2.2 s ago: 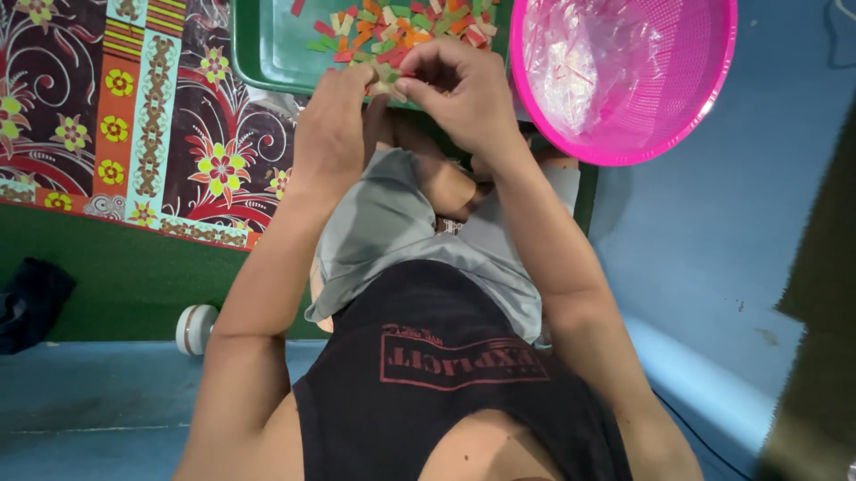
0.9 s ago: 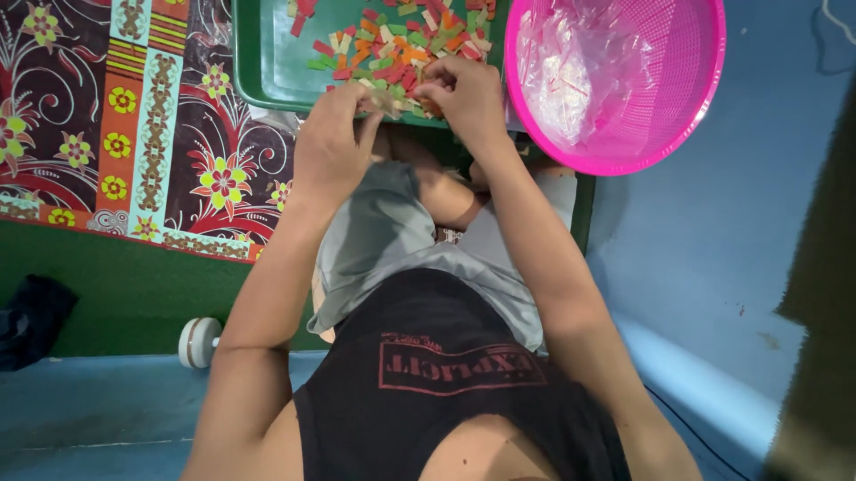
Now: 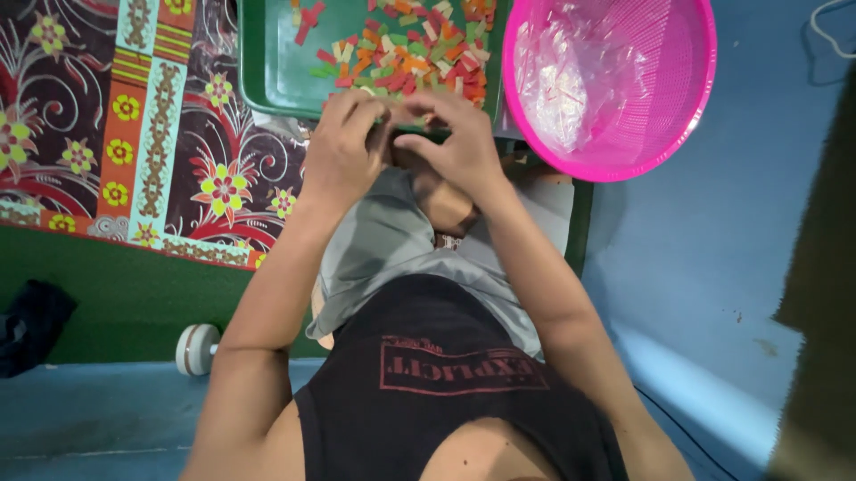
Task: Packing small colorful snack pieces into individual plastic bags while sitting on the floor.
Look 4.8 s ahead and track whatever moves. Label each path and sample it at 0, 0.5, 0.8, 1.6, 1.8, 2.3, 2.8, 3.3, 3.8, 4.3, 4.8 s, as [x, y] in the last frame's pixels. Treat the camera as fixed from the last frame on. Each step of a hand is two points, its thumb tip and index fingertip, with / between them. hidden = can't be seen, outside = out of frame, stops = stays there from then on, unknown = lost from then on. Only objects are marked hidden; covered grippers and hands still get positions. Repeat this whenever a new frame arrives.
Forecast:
small clear plastic bag: [395, 114] [423, 168] [447, 187] [443, 195] [440, 195] [441, 193] [448, 174] outside hidden hidden hidden
left hand: [387, 126]/[386, 111] [415, 165]/[420, 150] [446, 197]/[453, 173] [436, 199]/[435, 200] [432, 197]/[433, 196] [432, 198]/[437, 193] [435, 194]/[434, 173] [393, 167]/[385, 158] [392, 170]/[386, 163] [398, 170]/[388, 163] [403, 176]/[394, 168]
right hand: [403, 144]/[406, 106] [440, 166]/[441, 157] [455, 192]/[459, 187] [446, 199]/[449, 200] [443, 198]/[446, 196] [449, 200]/[449, 194] [470, 180]/[470, 171] outside [518, 129]/[526, 98] [568, 129]/[587, 97] [617, 131]/[620, 116]

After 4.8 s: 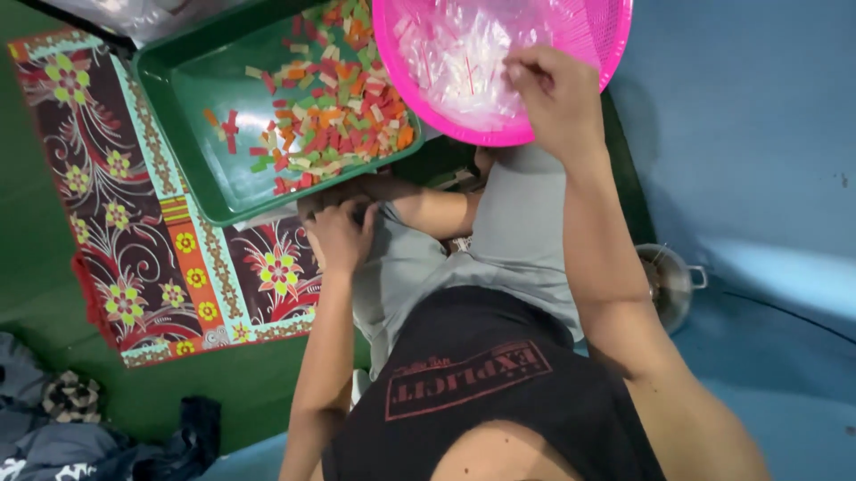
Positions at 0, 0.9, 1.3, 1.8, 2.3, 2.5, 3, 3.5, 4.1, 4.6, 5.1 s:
small clear plastic bag: [502, 69] [392, 198] [390, 189] [380, 196] [403, 210] [380, 213] [327, 231] [290, 215] [287, 171] [288, 168] [297, 174]
pinch of colorful snack pieces: hidden hidden hidden hidden hidden hidden hidden [323, 136] [288, 162] [286, 165] [296, 171]
left hand: [371, 208]/[362, 204] [383, 209]/[376, 201] [371, 207]/[368, 203] [394, 216]/[393, 216] [399, 233]/[392, 227] [364, 232]/[370, 231] [322, 243]/[316, 235] [285, 221]/[278, 218] [295, 182]/[273, 167] [298, 179]/[278, 170] [297, 182]/[288, 170]
right hand: [515, 75]/[509, 59] [414, 216]/[411, 181] [415, 197]/[418, 195] [407, 206]/[407, 202] [412, 206]/[419, 202] [391, 201]/[391, 196] [332, 153]/[309, 122] [330, 138]/[325, 124] [304, 166]/[290, 153] [304, 161]/[279, 148] [316, 183]/[297, 159]

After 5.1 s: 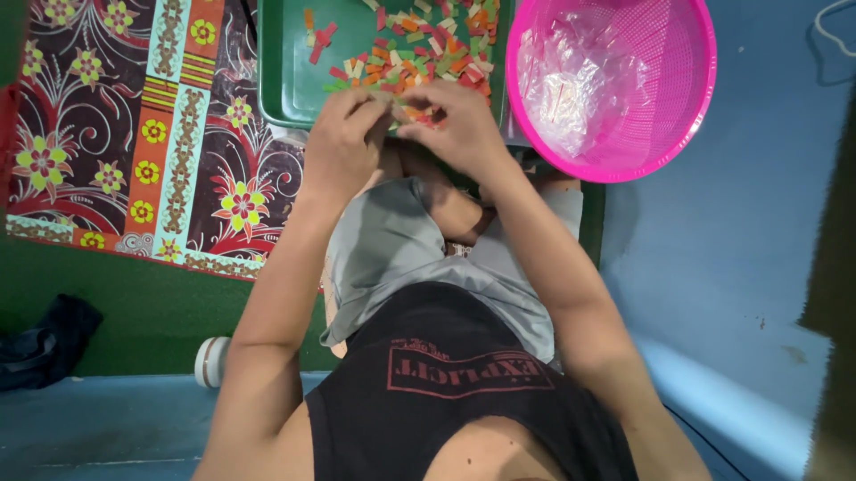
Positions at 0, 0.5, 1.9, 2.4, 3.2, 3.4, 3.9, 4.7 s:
small clear plastic bag: [395, 112] [437, 150] [641, 34] hidden hidden hidden hidden hidden
small clear plastic bag: hidden hidden hidden hidden hidden hidden [536, 149] [421, 202]
left hand: [388, 119]/[390, 104] [416, 152]/[426, 136] [428, 190]/[427, 176] [395, 176]/[391, 169] [394, 177]/[389, 170] [395, 177]/[390, 171] [429, 211]/[424, 180] [406, 208]/[408, 196]
right hand: [407, 130]/[403, 99] [445, 148]/[443, 142] [691, 60]/[677, 70] outside [564, 131]/[566, 118] [565, 126]/[575, 117] [539, 163]/[544, 147] [439, 216]/[437, 209]

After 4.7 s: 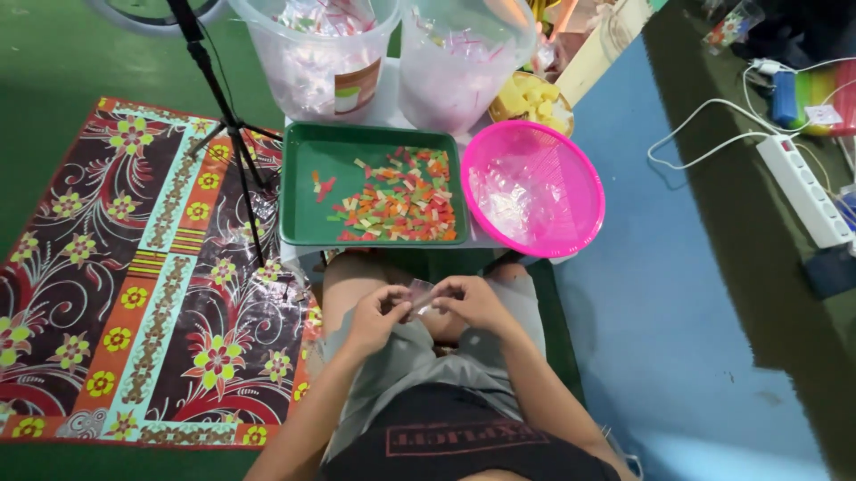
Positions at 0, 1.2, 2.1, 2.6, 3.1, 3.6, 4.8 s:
small clear plastic bag: [420, 297] [417, 316] [418, 324] [419, 303] [397, 243] [364, 209] [388, 199]
pinch of colorful snack pieces: hidden hidden hidden hidden hidden [408, 206] [392, 192]
left hand: [407, 304]/[407, 295] [412, 330]/[410, 328] [413, 332]/[418, 328] [407, 316]/[408, 309] [388, 260]/[385, 245] [356, 227]/[352, 213] [389, 208]/[378, 196]
right hand: [437, 304]/[434, 299] [417, 325]/[420, 323] [422, 333]/[429, 332] [436, 294]/[437, 289] [424, 228]/[423, 204] [412, 209]/[410, 204] [401, 193]/[395, 181]

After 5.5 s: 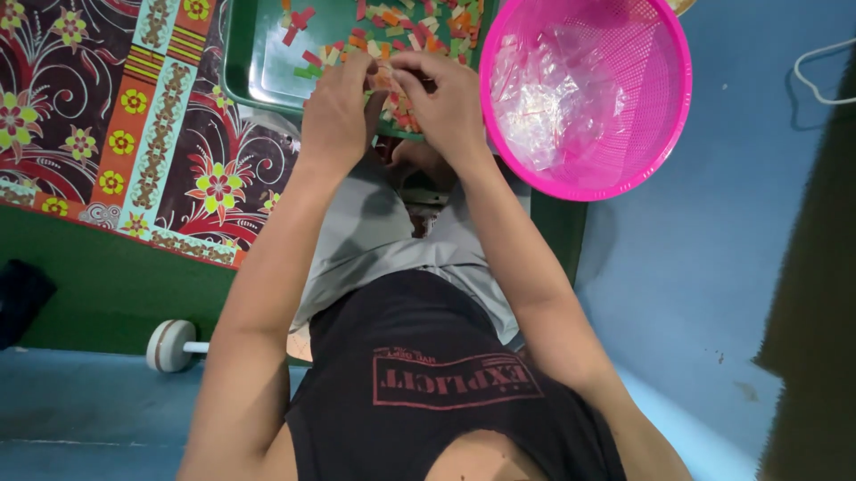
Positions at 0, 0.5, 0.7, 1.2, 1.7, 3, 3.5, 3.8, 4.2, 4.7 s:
small clear plastic bag: [383, 80] [401, 142] [405, 180] [446, 175] hidden hidden hidden hidden hidden hidden
pale yellow fruit chunk: hidden hidden hidden hidden hidden hidden hidden hidden outside [735, 202]
left hand: [382, 97]/[372, 68] [386, 152]/[391, 140] [394, 183]/[403, 162] [417, 171]/[417, 170] unknown
right hand: [399, 79]/[394, 62] [407, 152]/[405, 139] [412, 187]/[412, 174] [449, 202]/[454, 186] [475, 247]/[496, 215] unknown

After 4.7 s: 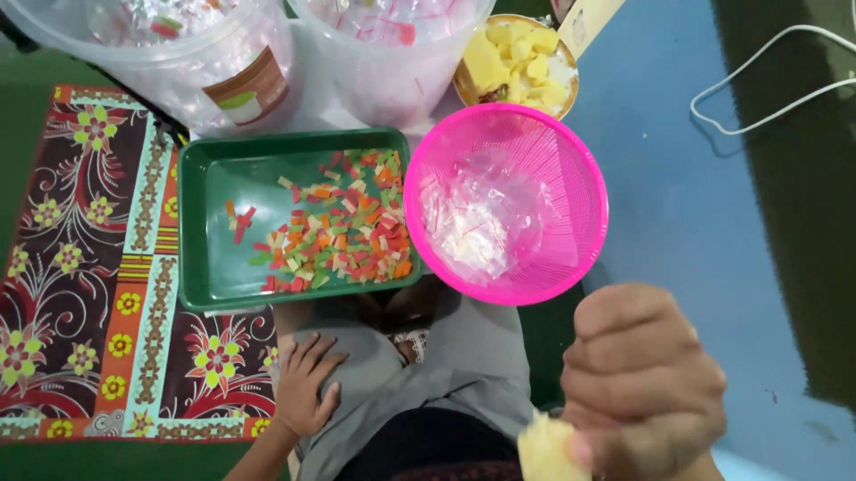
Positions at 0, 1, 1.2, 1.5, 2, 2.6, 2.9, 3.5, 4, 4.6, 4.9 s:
small clear plastic bag: hidden hidden hidden hidden hidden hidden hidden hidden [491, 230] [496, 247] [474, 300]
left hand: [340, 387]/[344, 354] [370, 353]/[359, 331] [404, 373]/[388, 354] [398, 364]/[387, 357] [393, 338]/[390, 346] [398, 344]/[385, 343] [399, 344]/[390, 343] [397, 341]/[387, 340] [401, 341]/[387, 338] [401, 342]/[387, 339] [408, 348]/[408, 333]
right hand: [563, 420]/[573, 444] [435, 327]/[441, 317] [433, 314]/[439, 310] [441, 307]/[438, 304] [434, 313]/[435, 306] [470, 272]/[485, 242] [493, 274]/[496, 245] [487, 273]/[490, 239] [504, 239]/[498, 224] [500, 251]/[507, 237] [474, 312]/[481, 302]

